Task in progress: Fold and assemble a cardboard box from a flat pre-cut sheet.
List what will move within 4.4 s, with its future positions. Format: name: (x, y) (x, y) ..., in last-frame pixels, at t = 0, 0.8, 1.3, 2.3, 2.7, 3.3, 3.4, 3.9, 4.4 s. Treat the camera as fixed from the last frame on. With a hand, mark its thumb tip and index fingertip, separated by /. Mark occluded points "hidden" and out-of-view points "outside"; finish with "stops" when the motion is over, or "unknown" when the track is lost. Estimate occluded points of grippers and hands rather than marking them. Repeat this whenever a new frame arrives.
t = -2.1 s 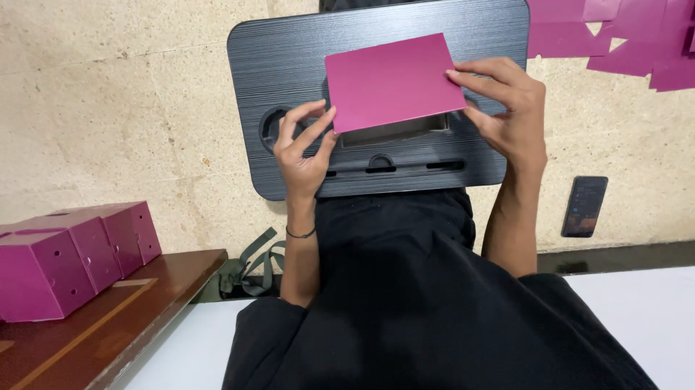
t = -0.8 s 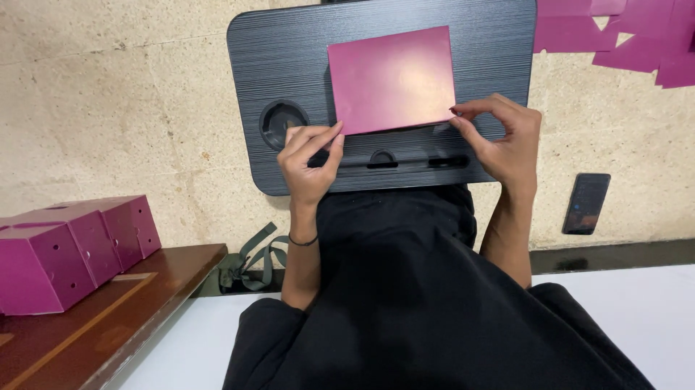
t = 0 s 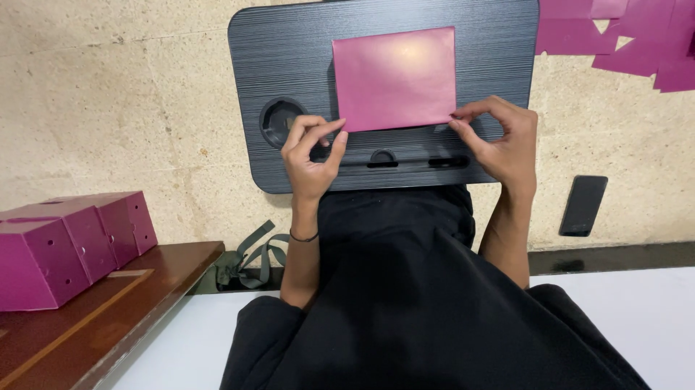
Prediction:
assembled magenta cardboard box: (395, 80) (393, 83) (400, 90) (366, 59) (340, 102) (329, 108) (333, 109) (351, 115) (376, 115)
left hand: (344, 130)/(343, 118) (344, 124)/(331, 99) (352, 132)/(338, 106) (372, 142)/(333, 92) (367, 148)/(316, 94) (343, 135)/(272, 91) (351, 140)/(278, 89) (367, 151)/(300, 83) (380, 157)/(324, 75)
right hand: (448, 119)/(453, 113) (446, 110)/(455, 102) (436, 130)/(457, 70) (426, 98)/(447, 62) (410, 107)/(374, 121) (402, 127)/(396, 112) (390, 131)/(389, 116) (387, 136)/(394, 112) (405, 143)/(411, 111)

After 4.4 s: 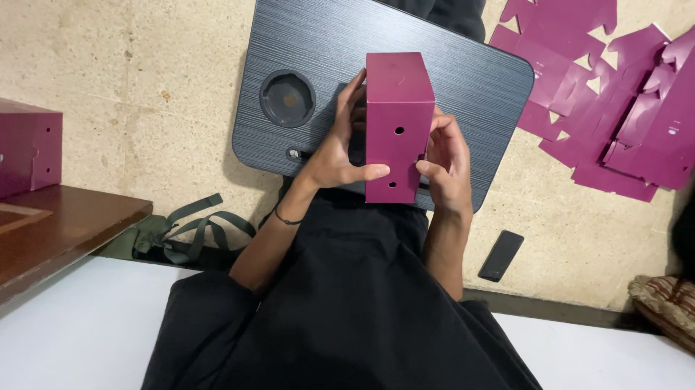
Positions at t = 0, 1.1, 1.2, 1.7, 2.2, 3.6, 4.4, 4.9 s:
assembled magenta cardboard box: (397, 128) (398, 125) (398, 125) (400, 124) (403, 123) (371, 118) (371, 108) (361, 69)
left hand: (388, 167)/(360, 72) (386, 161)/(362, 70) (386, 160)/(363, 69) (387, 160)/(364, 69) (387, 160)/(364, 69) (387, 159)/(327, 100) (297, 112)/(314, 99) (330, 128)/(322, 101)
right hand: (418, 162)/(428, 135) (419, 157)/(427, 133) (420, 157)/(428, 132) (422, 156)/(427, 132) (425, 157)/(430, 131) (420, 200)/(427, 157) (408, 167)/(429, 129) (427, 141)/(468, 92)

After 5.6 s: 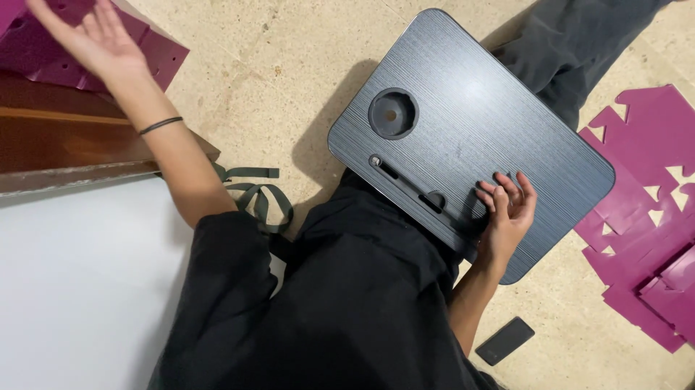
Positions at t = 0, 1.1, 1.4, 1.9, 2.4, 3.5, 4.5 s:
assembled magenta cardboard box: (27, 22) (11, 25) hidden hidden hidden hidden hidden
pre-cut magenta and white cardboard sheet: (635, 168) (635, 168) (635, 168) (635, 168) (635, 168) (656, 192) outside
left hand: (41, 14)/(43, 13) outside outside (415, 90)/(412, 45) (414, 99)/(410, 59) (419, 98)/(414, 56) (414, 88)/(414, 66)
right hand: (501, 187)/(518, 174) (497, 187)/(513, 176) (492, 187)/(510, 177) (573, 236)/(580, 233) (548, 205)/(557, 204) (540, 193)/(549, 185) outside

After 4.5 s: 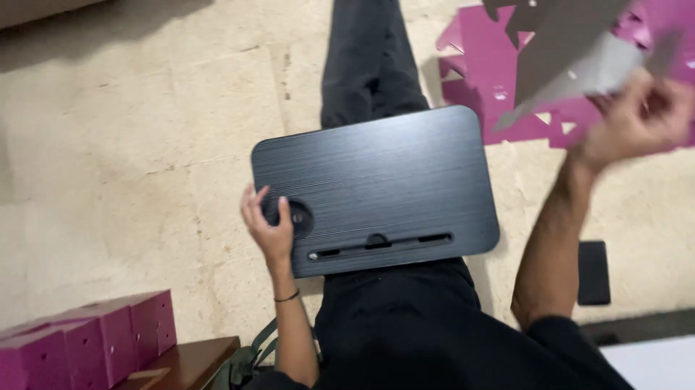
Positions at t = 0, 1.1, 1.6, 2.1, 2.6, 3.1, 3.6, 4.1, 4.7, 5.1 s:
pre-cut magenta and white cardboard sheet: (570, 54) (381, 127) (369, 124) (437, 133) (460, 176) (442, 164) (419, 163) (437, 171) (427, 171) (414, 173)
left hand: (281, 198)/(268, 188) (366, 207)/(373, 214) (330, 200)/(349, 210) (347, 177)/(353, 178) (366, 220)/(370, 238) (353, 230)/(358, 249) (332, 225)/(335, 234) (332, 233)/(330, 235) (364, 231)/(364, 235) (355, 239)/(344, 225)
right hand: (640, 79)/(640, 84) (377, 226)/(381, 231) (353, 213)/(360, 234) (345, 208)/(351, 201) (368, 223)/(371, 254) (366, 229)/(367, 255) (359, 251)/(366, 250) (373, 234)/(371, 240) (379, 228)/(370, 250) (388, 225)/(369, 240)

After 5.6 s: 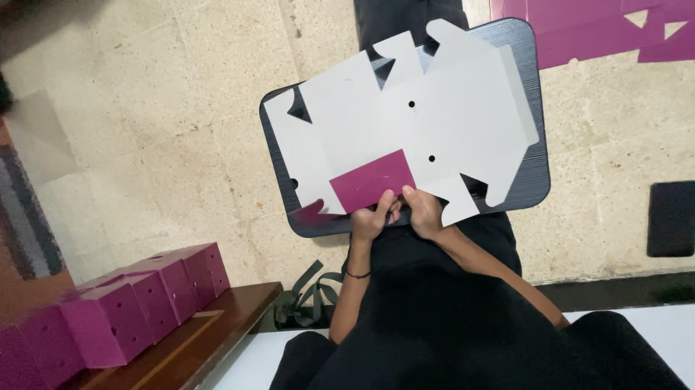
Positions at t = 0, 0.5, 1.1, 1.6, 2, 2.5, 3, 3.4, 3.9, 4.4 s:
pre-cut magenta and white cardboard sheet: (407, 132) (386, 138) (375, 146) (356, 147) (353, 148) (343, 148) (337, 150) (332, 140) (426, 107) (424, 93)
left hand: (396, 192)/(398, 205) (350, 190)/(349, 196) (390, 190)/(393, 205) (354, 192)/(349, 186) (353, 197)/(348, 215) (385, 189)/(381, 183) (363, 186)/(375, 205) (362, 187)/(368, 193) (370, 192)/(373, 169) (362, 184)/(366, 170)
right hand: (399, 183)/(387, 208) (389, 206)/(394, 200) (399, 177)/(394, 205) (391, 208)/(392, 215) (399, 192)/(395, 207) (390, 189)/(387, 202) (441, 178)/(396, 200) (422, 179)/(406, 196) (378, 207)/(386, 221) (383, 196)/(389, 214)

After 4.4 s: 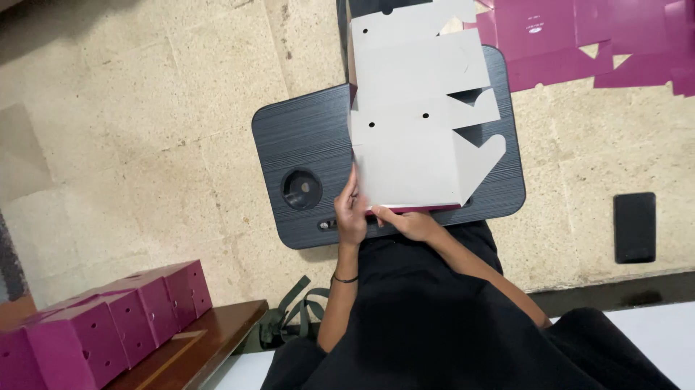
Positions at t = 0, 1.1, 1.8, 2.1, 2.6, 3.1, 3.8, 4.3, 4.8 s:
pre-cut magenta and white cardboard sheet: (410, 110) (399, 106) (349, 115) (351, 112) (345, 114) (347, 112) (331, 125) (357, 126) (350, 122)
left hand: (353, 196)/(356, 182) (368, 188)/(372, 213) (361, 187)/(368, 212) (370, 191)/(371, 212) (365, 190)/(368, 211) (340, 189)/(358, 206) (360, 192)/(361, 194) (360, 203)/(354, 190) (352, 192)/(342, 198)
right hand: (373, 207)/(379, 224) (387, 187)/(383, 215) (397, 182)/(384, 201) (398, 181)/(385, 200) (400, 178)/(385, 201) (405, 175)/(392, 188) (397, 201)/(379, 211) (414, 190)/(390, 182) (396, 193)/(376, 191)

